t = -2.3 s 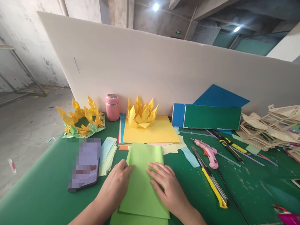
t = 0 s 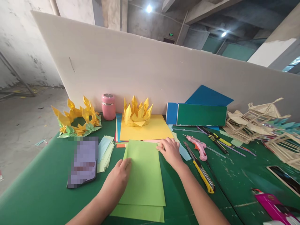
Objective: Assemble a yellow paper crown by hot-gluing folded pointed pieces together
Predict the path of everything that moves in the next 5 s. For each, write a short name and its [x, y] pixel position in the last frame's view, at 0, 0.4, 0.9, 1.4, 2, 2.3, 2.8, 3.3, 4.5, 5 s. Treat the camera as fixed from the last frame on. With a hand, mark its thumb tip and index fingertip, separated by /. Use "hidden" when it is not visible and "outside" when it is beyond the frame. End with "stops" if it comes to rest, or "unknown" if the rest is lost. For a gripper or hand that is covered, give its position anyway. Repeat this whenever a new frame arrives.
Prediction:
yellow utility knife: [201, 171] [201, 171] [199, 166] [199, 162] [180, 177] [181, 185] [182, 195] [182, 191] [186, 184] [184, 194]
folded green paper sheet: [143, 173] [141, 168] [142, 163] [136, 160] [137, 161] [137, 160] [138, 160] [136, 159] [135, 158] [135, 167]
left hand: [117, 173]/[133, 165] [122, 162]/[131, 165] [121, 170]/[131, 175] [116, 164]/[128, 165] [137, 186]/[136, 178] [139, 176]/[137, 177] [146, 183]/[140, 176] [156, 160]/[151, 148] [158, 163]/[152, 147] [152, 160]/[151, 155]
right hand: [158, 145]/[162, 149] [176, 151]/[178, 151] [195, 163]/[196, 162] [198, 163]/[198, 159] [181, 177]/[173, 172] [179, 193]/[170, 181] [176, 195]/[167, 186] [176, 194]/[167, 183] [177, 190]/[170, 178] [176, 199]/[167, 187]

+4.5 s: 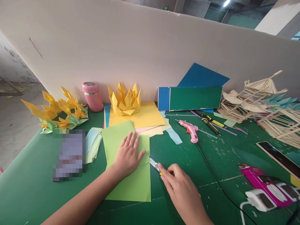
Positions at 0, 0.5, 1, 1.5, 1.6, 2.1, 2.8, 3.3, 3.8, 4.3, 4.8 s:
yellow utility knife: [160, 172] [158, 181] [155, 176] [152, 166] [151, 164] [153, 171] [149, 170] [147, 157] [144, 146] [148, 150] [166, 143]
folded green paper sheet: [123, 149] [123, 157] [124, 158] [124, 157] [124, 157] [128, 172] [126, 176] [126, 175] [126, 175] [125, 175] [124, 176]
left hand: [146, 151]/[141, 137] [140, 149]/[140, 144] [143, 150]/[140, 137] [144, 151]/[138, 137] [144, 151]/[138, 137] [142, 155]/[140, 144] [141, 158]/[140, 142] [141, 158]/[138, 141] [141, 159]/[139, 141] [141, 158]/[138, 142] [133, 158]/[128, 138]
right hand: [162, 175]/[157, 164] [160, 183]/[153, 172] [159, 179]/[154, 168] [156, 167]/[150, 158] [155, 165]/[150, 156] [158, 171]/[152, 164] [153, 172]/[148, 163] [151, 159]/[146, 151] [149, 150]/[144, 143] [153, 152]/[149, 145] [163, 147]/[161, 139]

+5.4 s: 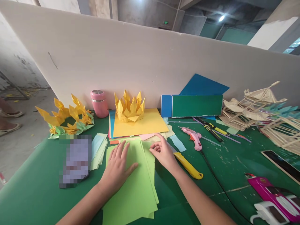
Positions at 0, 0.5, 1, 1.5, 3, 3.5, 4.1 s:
yellow paper crown: [130, 109] [130, 109] [130, 109] [130, 109] [123, 110] [126, 109] [129, 115]
flat green paper sheet: [150, 162] [148, 156] [154, 155] [156, 127] [146, 121] stops
left hand: [136, 162]/[130, 143] [137, 163]/[129, 144] [136, 163]/[127, 144] [136, 162]/[128, 147] [135, 163]/[131, 150] stops
right hand: [151, 149]/[152, 135] [150, 160]/[147, 145] [164, 139]/[170, 131] [166, 119]/[164, 116] [131, 119]/[130, 110] [133, 119]/[133, 117] [136, 126]/[137, 127]

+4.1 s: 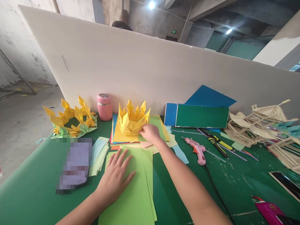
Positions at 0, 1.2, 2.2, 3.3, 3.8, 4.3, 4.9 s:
yellow paper crown: [133, 120] [135, 126] stops
folded green paper sheet: [128, 191] [127, 196] [130, 199] [132, 183] [128, 174] [129, 183] [131, 177]
left hand: [134, 170]/[133, 157] [133, 167]/[133, 160] [118, 176]/[120, 187] [116, 174]/[117, 168] [115, 172]/[115, 155] [112, 171]/[114, 158] [117, 177]/[113, 174]
right hand: [139, 132]/[140, 133] [136, 168]/[135, 154] [142, 166]/[134, 158] [152, 160]/[152, 154] [150, 162]/[150, 149] [139, 188]/[137, 184] [142, 172]/[142, 165]

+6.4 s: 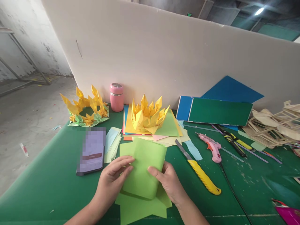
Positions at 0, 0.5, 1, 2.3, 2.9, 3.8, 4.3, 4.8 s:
yellow utility knife: [199, 172] [199, 172] [199, 172] [199, 172] [199, 172] [199, 172] [199, 172] [194, 165]
left hand: [133, 167]/[134, 162] [134, 166]/[136, 160] [132, 166]/[136, 160] [132, 163]/[136, 162] [132, 165]/[135, 170] [133, 165]/[135, 174] [134, 165]/[138, 170] [129, 159]/[139, 162]
right hand: [148, 167]/[145, 161] [152, 160]/[149, 158] [152, 159]/[151, 152] [140, 175]/[133, 164] [157, 162]/[151, 153] [155, 176]/[153, 161] [158, 158]/[153, 150] [191, 165]/[190, 156]

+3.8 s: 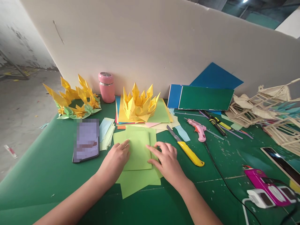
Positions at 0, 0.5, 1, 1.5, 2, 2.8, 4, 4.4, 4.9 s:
yellow utility knife: [187, 149] [187, 149] [182, 145] [176, 155] [167, 163] [164, 158] stops
folded green paper sheet: [138, 150] [138, 149] [133, 151] [130, 145] [130, 144] [128, 142] [128, 146] [129, 147] [131, 151]
left hand: [127, 151]/[130, 158] [128, 151]/[132, 155] [122, 145]/[132, 146] [117, 141]/[124, 141] [116, 141]/[122, 141] [138, 159]/[141, 161] [142, 156]/[143, 141] [143, 157]/[144, 143] [139, 151]/[136, 139]
right hand: [148, 158]/[146, 146] [150, 143]/[145, 137] [179, 146]/[178, 138] [182, 160]/[171, 150] [175, 168]/[160, 159] [170, 163]/[157, 155] [167, 161]/[156, 153] [169, 161]/[158, 154] [166, 163]/[155, 156]

